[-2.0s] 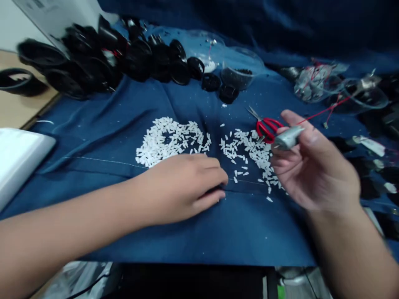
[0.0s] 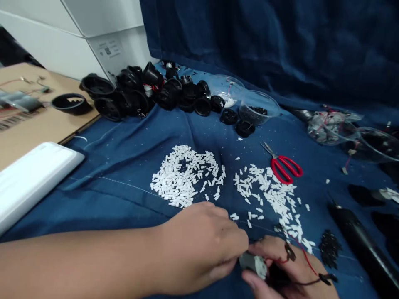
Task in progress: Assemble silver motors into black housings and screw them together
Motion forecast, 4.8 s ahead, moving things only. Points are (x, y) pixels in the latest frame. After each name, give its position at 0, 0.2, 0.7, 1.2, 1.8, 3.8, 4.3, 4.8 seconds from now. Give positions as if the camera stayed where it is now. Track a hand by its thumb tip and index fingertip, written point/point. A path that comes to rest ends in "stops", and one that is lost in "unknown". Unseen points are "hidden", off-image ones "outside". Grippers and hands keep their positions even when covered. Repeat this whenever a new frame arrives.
silver motor with red and black wires: hidden (255, 263) (253, 268) (257, 268) (256, 263) (262, 287) (251, 273) (304, 254)
left hand: (237, 260)/(228, 264) (240, 263)/(227, 267) (241, 269)/(226, 270) (242, 276)/(228, 271) (243, 266)/(239, 269) unknown

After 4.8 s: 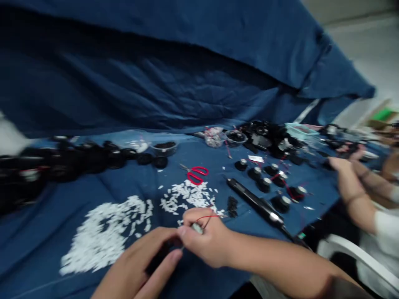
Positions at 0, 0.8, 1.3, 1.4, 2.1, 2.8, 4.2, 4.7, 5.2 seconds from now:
silver motor with red and black wires: (196, 228) (183, 206) (182, 206) (182, 207) (170, 223) (167, 232) hidden hidden hidden
round black plastic housing: hidden hidden hidden outside (155, 229) (154, 238) (213, 226) (217, 227) (216, 225)
right hand: (177, 233)/(194, 238) (186, 205)/(186, 197) (187, 202)/(185, 198) (188, 202)/(184, 198) (174, 234)/(174, 219) (172, 243)/(171, 226) (199, 228)/(194, 220) unknown

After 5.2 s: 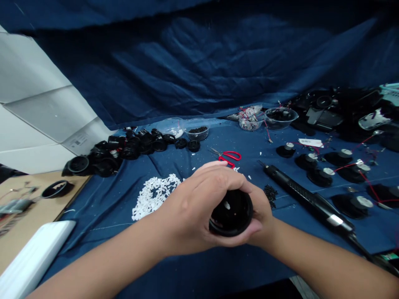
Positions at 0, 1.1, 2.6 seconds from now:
round black plastic housing: (231, 212) (212, 184) (303, 236)
black electric screwdriver: (307, 199) (307, 199) outside
small white plastic shaft piece: (228, 205) (193, 178) hidden
left hand: (266, 233)/(255, 196) (226, 215)/(231, 166) (361, 230)/(371, 219)

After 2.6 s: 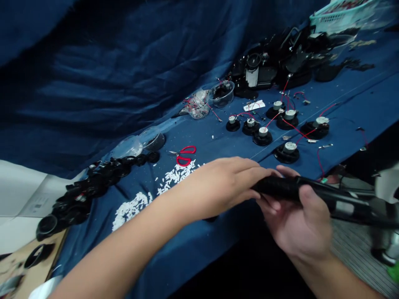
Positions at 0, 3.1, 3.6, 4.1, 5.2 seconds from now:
round black plastic housing: (212, 217) (207, 204) stops
black electric screwdriver: (324, 199) hidden hidden (277, 200) (279, 168)
left hand: (256, 190)/(267, 176) (222, 225)/(213, 192) (218, 221)/(212, 192) (220, 222)/(213, 193) (217, 218)/(210, 192)

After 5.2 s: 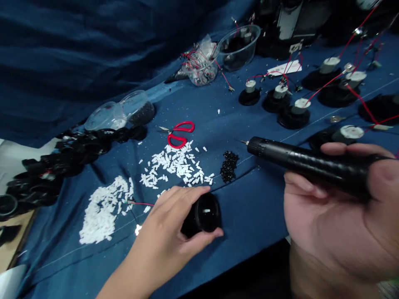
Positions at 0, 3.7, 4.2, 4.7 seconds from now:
black electric screwdriver: (318, 166) hidden hidden (297, 205)
left hand: (217, 227)/(210, 192) (220, 234)/(213, 191) (219, 236)/(214, 194) (218, 238)/(210, 193)

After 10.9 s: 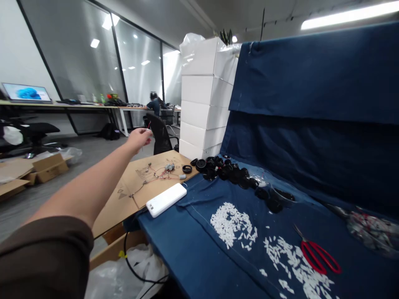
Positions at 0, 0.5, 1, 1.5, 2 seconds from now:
silver motor with red and black wires: (149, 133) (206, 151) (295, 256) (303, 245) (371, 281)
left hand: (158, 133)/(156, 132) (208, 154)/(211, 146) (308, 282)/(294, 250) (287, 243)/(302, 241) (244, 221)/(243, 222)

